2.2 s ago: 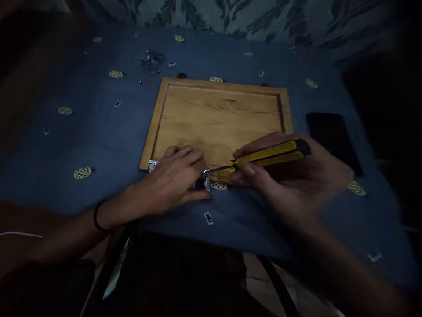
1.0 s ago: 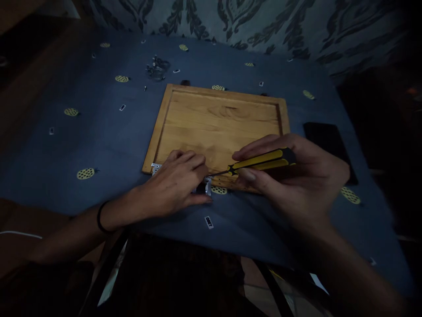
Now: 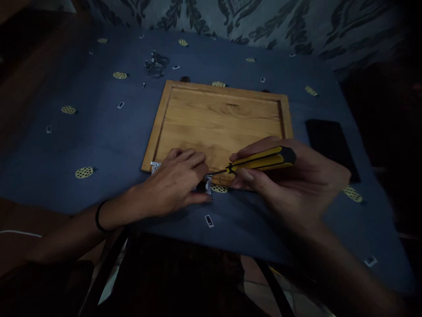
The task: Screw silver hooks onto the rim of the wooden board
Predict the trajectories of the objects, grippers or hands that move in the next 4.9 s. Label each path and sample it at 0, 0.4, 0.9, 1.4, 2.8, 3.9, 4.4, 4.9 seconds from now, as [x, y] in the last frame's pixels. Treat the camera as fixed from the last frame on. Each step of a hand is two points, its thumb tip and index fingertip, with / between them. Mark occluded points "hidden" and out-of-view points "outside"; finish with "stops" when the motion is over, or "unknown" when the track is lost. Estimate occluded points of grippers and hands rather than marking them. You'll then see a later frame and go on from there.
yellow and black screwdriver: [252, 163] [252, 163] [276, 160] [264, 160] [244, 155] hidden [247, 160] [249, 160]
left hand: [206, 197]/[205, 177] [207, 197]/[205, 177] [207, 196]/[204, 178] [209, 196]/[204, 177] [141, 102]/[139, 96] [145, 93]/[141, 84] [141, 94]/[138, 86] [141, 96]/[138, 89]
right hand: [228, 167]/[237, 161] [226, 166]/[236, 159] [246, 160]/[259, 154] [238, 161]/[250, 156] [231, 150]/[232, 162] unknown

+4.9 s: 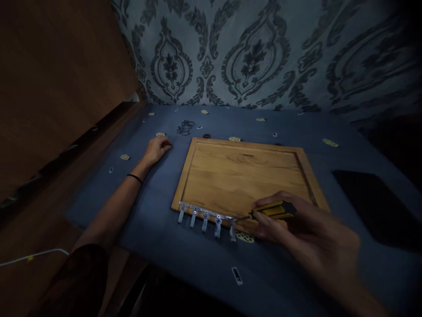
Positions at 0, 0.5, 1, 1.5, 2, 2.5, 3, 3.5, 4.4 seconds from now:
yellow and black screwdriver: [265, 212] [265, 212] [266, 213] [270, 213] [272, 213] [274, 215] [278, 216] stops
left hand: [173, 146]/[171, 141] [172, 145]/[170, 144] [196, 167]/[193, 166] [219, 197]/[215, 199] [228, 209]/[222, 210] [234, 219]/[220, 220] [239, 224]/[222, 223] [260, 219]/[229, 221] [245, 214]/[229, 219]

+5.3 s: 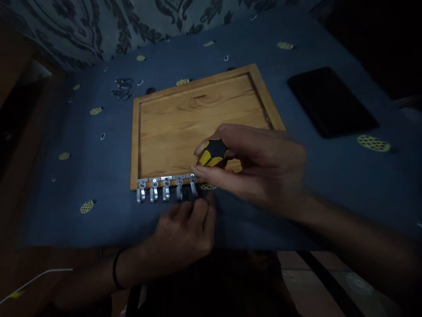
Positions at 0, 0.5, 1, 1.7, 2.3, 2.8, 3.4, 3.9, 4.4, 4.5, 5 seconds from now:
yellow and black screwdriver: [211, 155] [210, 158] [211, 158] [210, 158] [229, 149] [232, 152] stops
small metal screw: hidden hidden hidden hidden [207, 194] hidden hidden [197, 176] [194, 179] hidden hidden
left hand: [203, 211]/[211, 198] [202, 193]/[187, 174] [198, 193]/[190, 176] [196, 193]/[189, 175] [198, 193]/[189, 179] stops
right hand: [187, 164]/[200, 163] [187, 164]/[200, 164] [189, 164]/[203, 166] [187, 165]/[202, 171] [211, 145]/[213, 142] [209, 190]/[207, 195] [216, 190]/[203, 196] [202, 175]/[197, 180] [196, 176]/[190, 181] stops

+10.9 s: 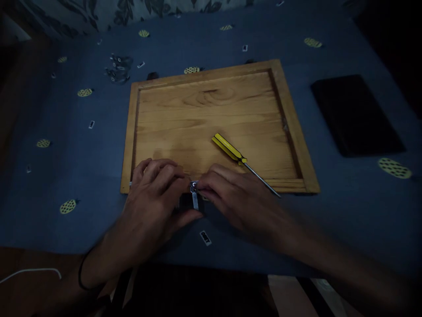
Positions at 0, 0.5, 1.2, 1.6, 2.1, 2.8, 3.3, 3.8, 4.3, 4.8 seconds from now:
right hand: [201, 187]/[200, 194] [210, 190]/[202, 198] [200, 186]/[201, 195] [202, 187]/[202, 197] [202, 188]/[204, 196] [196, 183]/[205, 193] [201, 189]/[197, 193] [196, 190]/[193, 195] [197, 188]/[194, 193] [197, 187]/[192, 190]

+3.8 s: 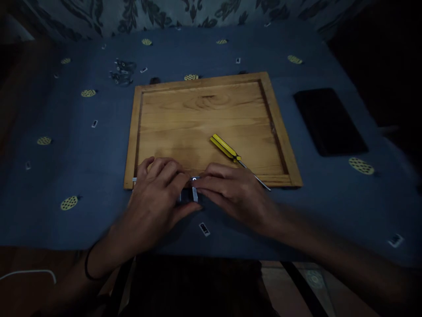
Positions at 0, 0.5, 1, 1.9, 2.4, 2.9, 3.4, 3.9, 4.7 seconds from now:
yellow and black screwdriver: [237, 158] [237, 158] [237, 158] [237, 158] [237, 158] [237, 158] [240, 156] [238, 150] [224, 154]
right hand: [197, 185]/[193, 191] [197, 183]/[194, 189] [198, 181]/[192, 186] [197, 183]/[190, 188] [197, 182]/[188, 185] [216, 169]/[208, 162] [230, 156]/[236, 157] [213, 159]/[223, 155] [207, 163]/[219, 161]

